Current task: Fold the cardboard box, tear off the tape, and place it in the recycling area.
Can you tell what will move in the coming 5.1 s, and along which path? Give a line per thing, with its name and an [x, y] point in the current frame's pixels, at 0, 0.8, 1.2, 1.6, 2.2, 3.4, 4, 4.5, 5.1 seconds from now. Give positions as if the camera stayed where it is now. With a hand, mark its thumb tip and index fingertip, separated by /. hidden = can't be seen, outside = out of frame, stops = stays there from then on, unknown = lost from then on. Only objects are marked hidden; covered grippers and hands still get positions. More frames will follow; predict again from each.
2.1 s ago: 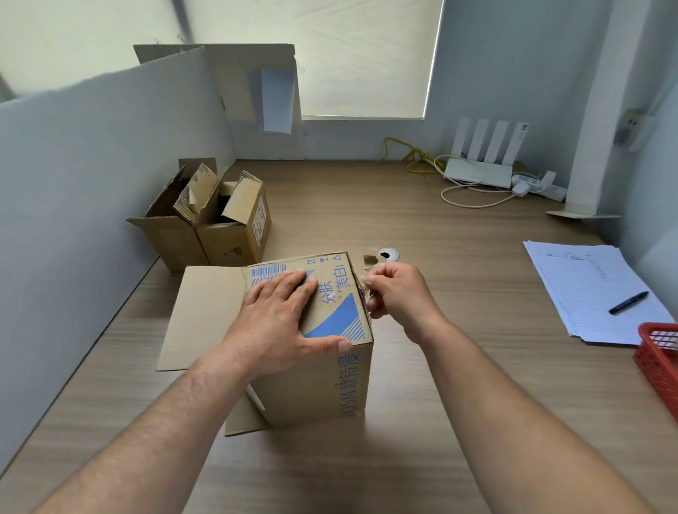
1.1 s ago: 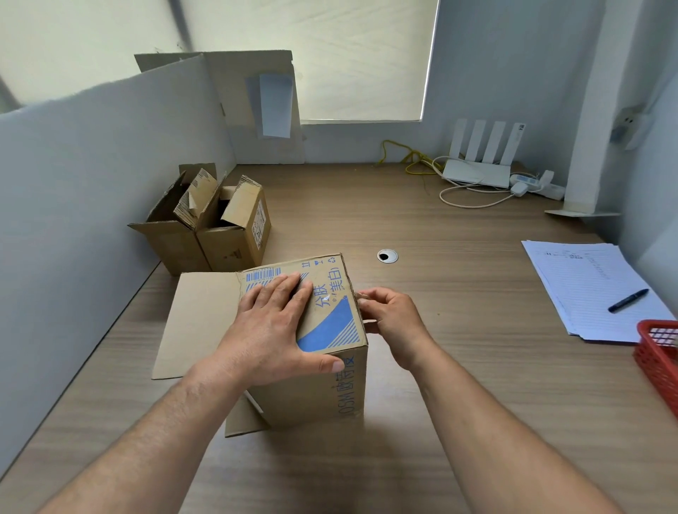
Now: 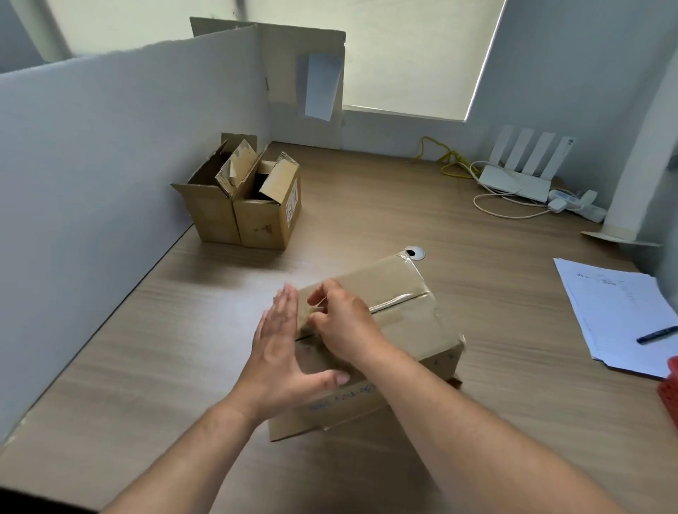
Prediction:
cardboard box with blue OSM print: [371, 344] [389, 349] [391, 351] [390, 349] [387, 348] [392, 345] [391, 346] [370, 343] [349, 342]
strip of clear yellowish packing tape: [328, 309] [361, 314] [372, 309] [397, 313] [418, 309] [461, 299] [450, 309] [441, 323] [425, 327]
left hand: [348, 380]/[292, 284] [378, 371]/[343, 287] [376, 373]/[342, 286] [387, 372]/[350, 293] [404, 375]/[369, 289] [397, 380]/[365, 291] [432, 389]/[388, 293] [393, 388]/[376, 301] [400, 334]/[394, 298]
right hand: [311, 311]/[309, 299] [352, 327]/[376, 310] [382, 297]/[392, 270] [416, 299]/[416, 298] [435, 297]/[440, 288] [463, 294]/[470, 289] [439, 311]/[457, 307] [457, 315]/[449, 333] [423, 321]/[429, 345]

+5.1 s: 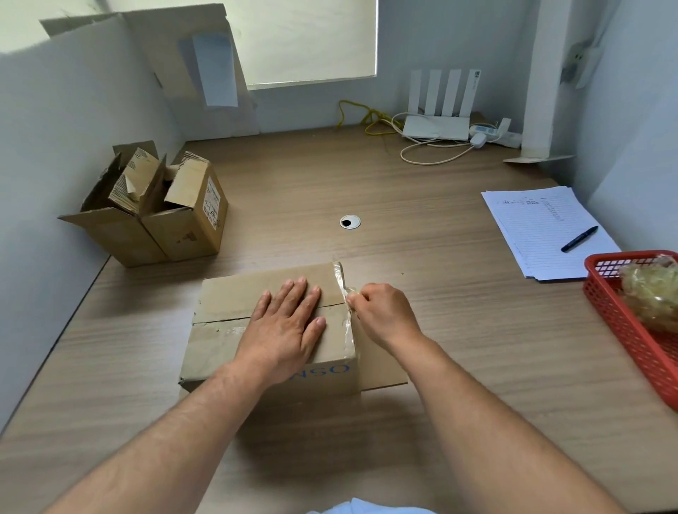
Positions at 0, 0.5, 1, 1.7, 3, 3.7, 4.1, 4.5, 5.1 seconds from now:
cardboard box with blue OSM print: [278, 333] [270, 353] [271, 351] [282, 317] [278, 328] [277, 328] [275, 339] [269, 337] [271, 342]
strip of clear yellowish packing tape: [350, 296] [359, 324] [358, 325] [345, 283] [349, 286] [350, 286] [350, 291] [334, 296] [358, 291]
left hand: [325, 310]/[316, 276] [331, 353]/[312, 317] [344, 380]/[313, 320] [344, 344]/[313, 269] [328, 344]/[310, 269] [328, 344]/[312, 270] [322, 375]/[313, 288] [325, 376]/[313, 290] [332, 385]/[319, 293]
right hand: [350, 290]/[361, 311] [359, 272]/[347, 264] [342, 275]/[338, 276] [371, 289]/[364, 286] [354, 340]/[358, 338] [364, 321]/[365, 331] [375, 276]/[372, 285] [343, 277]/[340, 281] [367, 283]/[368, 295]

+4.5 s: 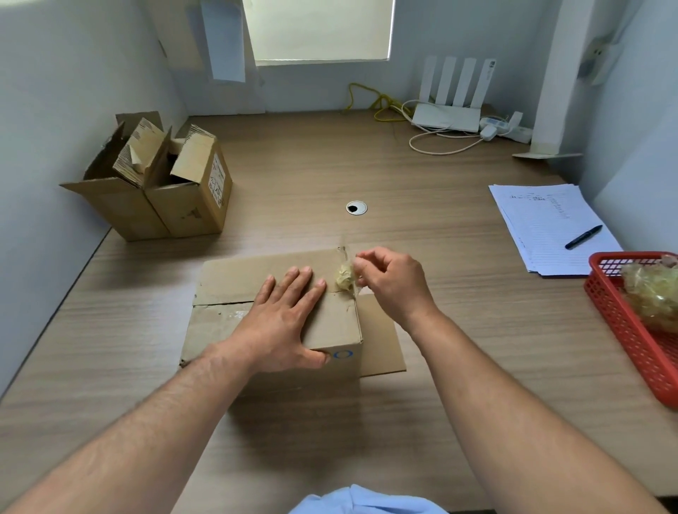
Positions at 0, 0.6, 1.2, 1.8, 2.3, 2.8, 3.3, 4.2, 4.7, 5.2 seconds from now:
cardboard box with blue OSM print: [278, 316] [281, 320] [441, 325] [487, 325] [475, 324] [462, 319] [436, 331] [424, 326] [420, 314] [422, 330]
strip of clear yellowish packing tape: [345, 278] [368, 275] [623, 245] [662, 283] outside hidden hidden hidden hidden hidden
left hand: [332, 356]/[323, 271] [341, 364]/[329, 275] [535, 370]/[484, 277] [590, 366]/[512, 272] [573, 358]/[511, 270] [554, 353]/[510, 271] [450, 336]/[371, 269] [411, 344]/[326, 287] [345, 283]/[365, 308] [424, 398]/[341, 304]
right hand: [355, 260]/[351, 264] [377, 267]/[377, 280] [617, 243]/[621, 243] [671, 285]/[662, 281] outside [598, 246]/[581, 244] [476, 314]/[504, 270] [475, 247]/[470, 256] [467, 239]/[466, 248] [466, 238]/[470, 249]

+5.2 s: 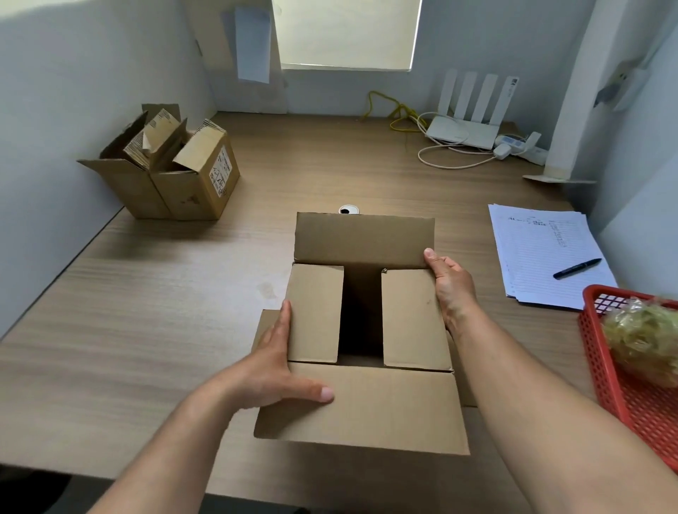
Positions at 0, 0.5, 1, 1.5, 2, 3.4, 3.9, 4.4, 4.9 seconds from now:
cardboard box with blue OSM print: [362, 334] [363, 324] [383, 322] [376, 317] [370, 315] [336, 331] [331, 360] [328, 360] [322, 365]
left hand: [334, 395]/[286, 296] [347, 372]/[285, 292] [366, 334]/[297, 274] [284, 300]/[301, 304] [265, 261]/[294, 297] [273, 312]/[276, 310] [248, 366]/[242, 353] [293, 392]/[274, 358] [284, 392]/[270, 359]
right hand: [424, 250]/[424, 261] [382, 321]/[436, 275] [463, 284]/[443, 283] [476, 282]/[455, 289] [484, 258]/[443, 285] [396, 313]/[405, 294] [358, 376]/[367, 336] [367, 352]/[386, 323] [331, 336]/[346, 306]

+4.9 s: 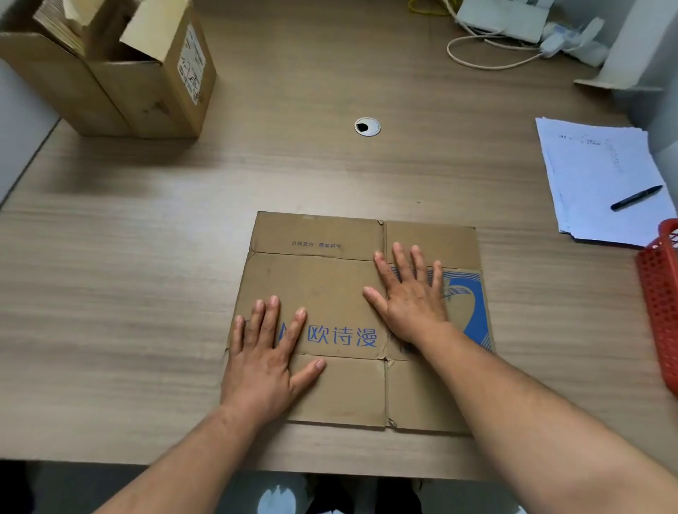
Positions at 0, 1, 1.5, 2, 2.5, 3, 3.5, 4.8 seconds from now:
cardboard box with blue OSM print: [358, 320] [373, 344] [520, 460] outside outside outside outside outside
left hand: [318, 353]/[293, 314] [300, 379]/[242, 357] outside outside outside outside outside outside
right hand: [366, 286]/[379, 249] [481, 410]/[537, 390] outside unknown

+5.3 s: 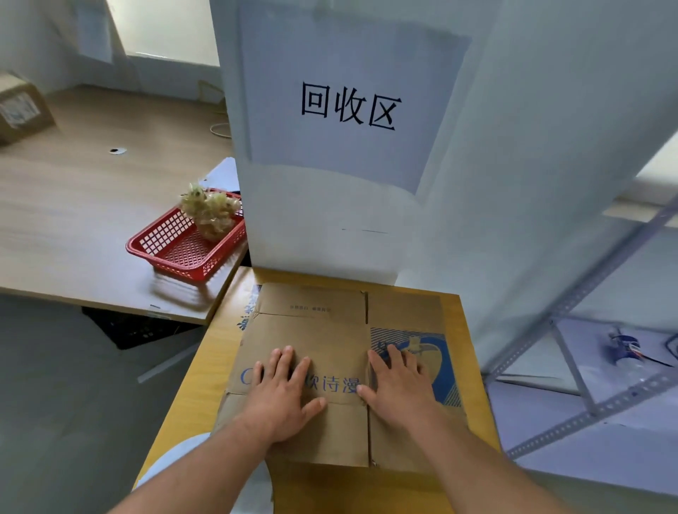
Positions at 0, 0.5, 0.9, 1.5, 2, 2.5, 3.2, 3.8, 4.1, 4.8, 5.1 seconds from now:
cardboard box with blue OSM print: [344, 371] [354, 343] [354, 343] [354, 343] hidden hidden hidden hidden hidden hidden hidden
small narrow brown cardboard box: [21, 108] [21, 108] [21, 108] [21, 108] [21, 108] [21, 108] [21, 108] [21, 108] [7, 109] outside outside
left hand: [327, 391]/[306, 346] [292, 414]/[275, 367] [184, 472]/[160, 438] outside outside outside outside outside outside outside outside
right hand: [357, 382]/[372, 344] [315, 410]/[317, 386] [214, 442]/[222, 424] outside outside outside outside outside outside outside outside

